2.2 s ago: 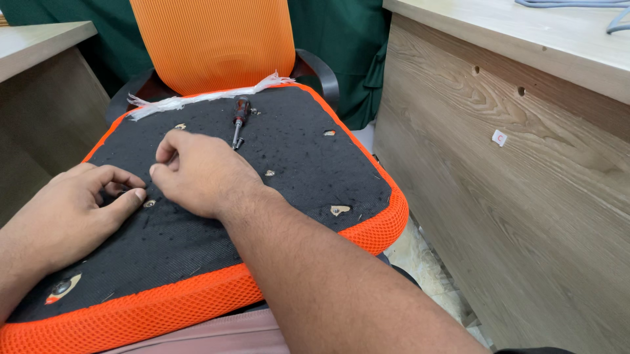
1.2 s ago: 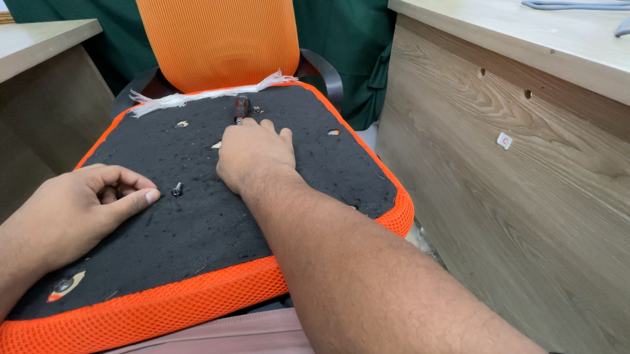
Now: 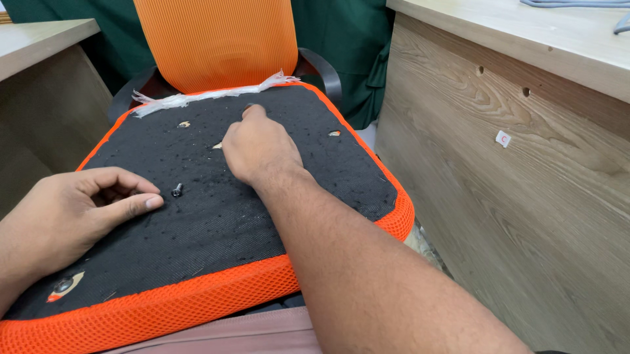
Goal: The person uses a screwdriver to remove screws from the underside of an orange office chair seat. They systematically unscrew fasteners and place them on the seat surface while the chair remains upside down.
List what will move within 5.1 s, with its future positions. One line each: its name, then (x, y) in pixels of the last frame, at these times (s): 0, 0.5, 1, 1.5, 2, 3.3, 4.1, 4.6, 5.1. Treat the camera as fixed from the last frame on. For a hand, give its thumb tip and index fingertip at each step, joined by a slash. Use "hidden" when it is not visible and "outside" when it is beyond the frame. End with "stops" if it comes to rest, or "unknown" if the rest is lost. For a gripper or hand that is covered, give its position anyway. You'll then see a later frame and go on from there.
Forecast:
red and black screwdriver: (250, 106) (214, 70) (223, 85) (207, 101) (194, 102) (193, 98) (128, 85) (119, 86) (110, 86)
left hand: (154, 204)/(148, 203) (150, 206)/(144, 204) (152, 211)/(152, 209) (158, 197)/(158, 194) (154, 200)/(155, 193) (149, 200)/(149, 197) (142, 199)/(143, 193) (139, 193)/(141, 192) (140, 192)/(142, 191)
right hand: (243, 129)/(254, 116) (199, 131)/(191, 115) (192, 142)/(190, 139) (184, 158)/(191, 171) (179, 159)/(187, 169) (171, 158)/(172, 157) (142, 159)/(151, 158) (125, 165)/(144, 165) (133, 144)/(129, 130)

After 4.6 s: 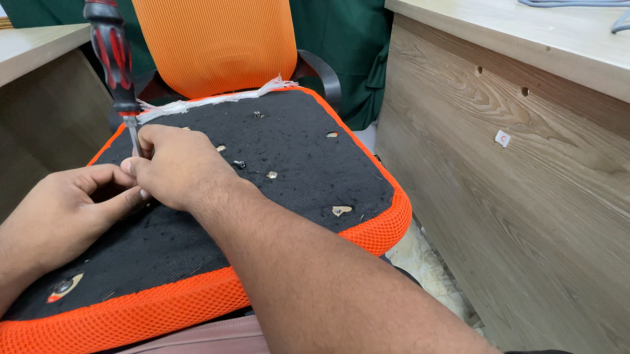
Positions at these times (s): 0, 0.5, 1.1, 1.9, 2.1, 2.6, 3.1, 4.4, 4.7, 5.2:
red and black screwdriver: (122, 90) (113, 91) (102, 93) (108, 97) (75, 106) (98, 96) (115, 95) (113, 94) (112, 94) (121, 100)
left hand: (141, 196)/(143, 195) (142, 195)/(144, 194) (149, 199)/(142, 188) (140, 198)/(132, 176) (143, 199)/(132, 177) (150, 203)/(151, 186) (144, 197)/(149, 191) (152, 200)/(144, 175) (144, 203)/(150, 177) (142, 200)/(141, 185)
right hand: (128, 168)/(146, 169) (135, 147)/(132, 134) (123, 158)/(135, 155) (123, 155)/(122, 153) (115, 159)/(116, 150) (124, 155)/(135, 147) (118, 157)/(130, 148) (125, 156)/(136, 156) (122, 155)/(135, 156) (133, 164)/(136, 166)

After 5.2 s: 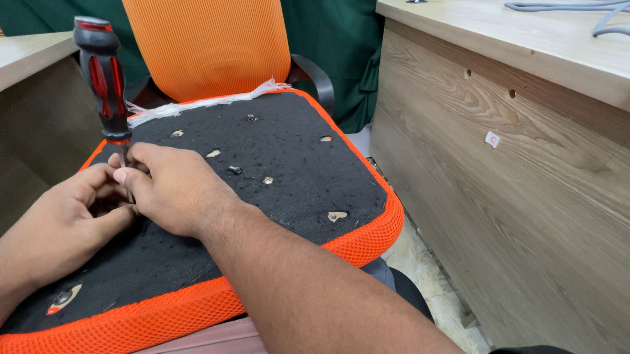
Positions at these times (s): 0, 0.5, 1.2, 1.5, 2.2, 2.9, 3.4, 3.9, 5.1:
red and black screwdriver: (112, 112) (115, 109) (112, 108) (111, 108) (74, 113) (82, 116) (84, 120) (119, 108) (88, 122)
left hand: (136, 211)/(134, 195) (134, 209)/(139, 190) (143, 209)/(142, 184) (141, 209)/(141, 186) (137, 211)/(144, 189) (89, 201)/(123, 162) (86, 201)/(122, 165) (85, 198)/(127, 156) (83, 189)/(121, 162)
right hand: (125, 175)/(129, 177) (123, 168)/(120, 168) (125, 166)/(132, 170) (123, 167)/(134, 171) (111, 162)/(122, 165) (106, 169)/(117, 167) (100, 171)/(116, 157) (132, 168)/(138, 157) (110, 178)/(115, 172)

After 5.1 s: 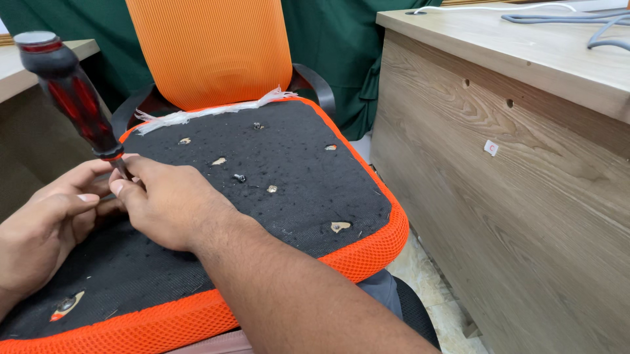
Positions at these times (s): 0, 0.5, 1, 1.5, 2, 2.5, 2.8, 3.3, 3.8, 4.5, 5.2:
red and black screwdriver: (96, 130) (106, 119) (112, 120) (112, 117) (94, 121) (103, 118) (118, 118) (129, 122) (108, 124) (117, 119) (123, 122)
left hand: (89, 196)/(126, 168) (88, 190)/(126, 162) (91, 190)/(136, 166) (93, 187)/(137, 164) (93, 191)/(129, 174) (93, 185)/(130, 169) (75, 169)/(133, 169) (36, 145)/(131, 174) (15, 143)/(128, 173) (3, 143)/(123, 174) (10, 143)/(124, 176)
right hand: (115, 185)/(120, 179) (122, 179)/(129, 162) (123, 187)/(140, 177) (128, 180)/(133, 170) (121, 192)/(133, 182) (118, 182)/(127, 172) (124, 183)/(138, 174) (131, 172)/(124, 167) (131, 184)/(132, 177) (129, 176)/(131, 176) (130, 176)/(134, 169)

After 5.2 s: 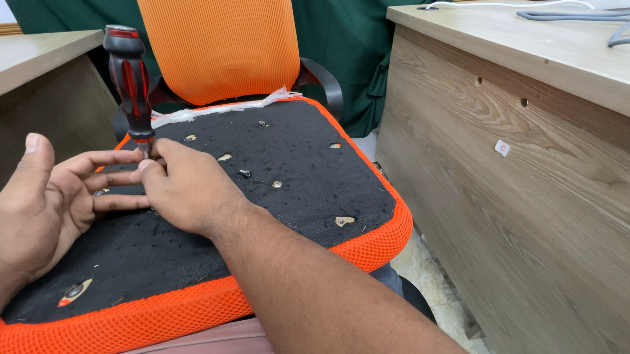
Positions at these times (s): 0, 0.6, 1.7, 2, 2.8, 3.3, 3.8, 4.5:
red and black screwdriver: (138, 112) (128, 115) (130, 116) (138, 116) (123, 114) (142, 117) (127, 122) (128, 118)
left hand: (32, 129)/(138, 165) (38, 128)/(141, 165) (38, 133)/(137, 168) (36, 133)/(137, 166) (42, 132)/(136, 167) (47, 128)/(138, 168) (44, 134)/(137, 168) (44, 133)/(137, 168)
right hand: (144, 165)/(148, 159) (134, 169)/(152, 168) (143, 177)/(153, 174) (139, 172)/(149, 174) (136, 179)/(151, 174) (143, 178)/(154, 176) (135, 180)/(133, 177) (137, 176)/(131, 172)

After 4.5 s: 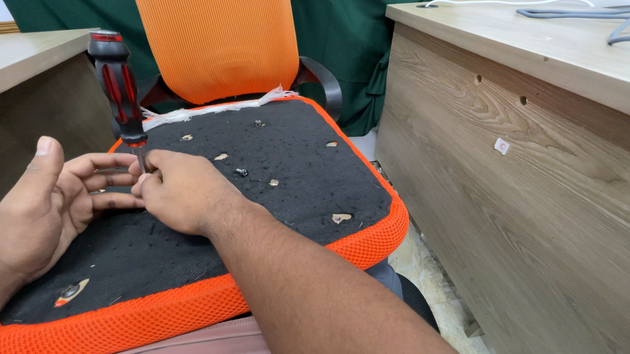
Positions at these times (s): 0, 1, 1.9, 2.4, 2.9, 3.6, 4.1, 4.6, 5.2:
red and black screwdriver: (128, 118) (117, 119) (116, 118) (119, 115) (128, 117) (118, 113) (129, 116) (129, 115) (214, 96)
left hand: (43, 133)/(137, 168) (43, 132)/(136, 167) (140, 181)/(142, 179) (147, 197)/(152, 198) (148, 199)/(157, 195) (147, 196)/(154, 196) (148, 196)/(154, 200) (155, 205)/(151, 208) (150, 208)/(162, 200)
right hand: (137, 175)/(130, 172) (136, 181)/(144, 185) (145, 180)/(142, 176) (119, 140)/(131, 116) (124, 141)/(134, 117) (113, 136)/(126, 109) (117, 141)/(137, 126) (121, 137)/(128, 116) (195, 96)/(208, 103)

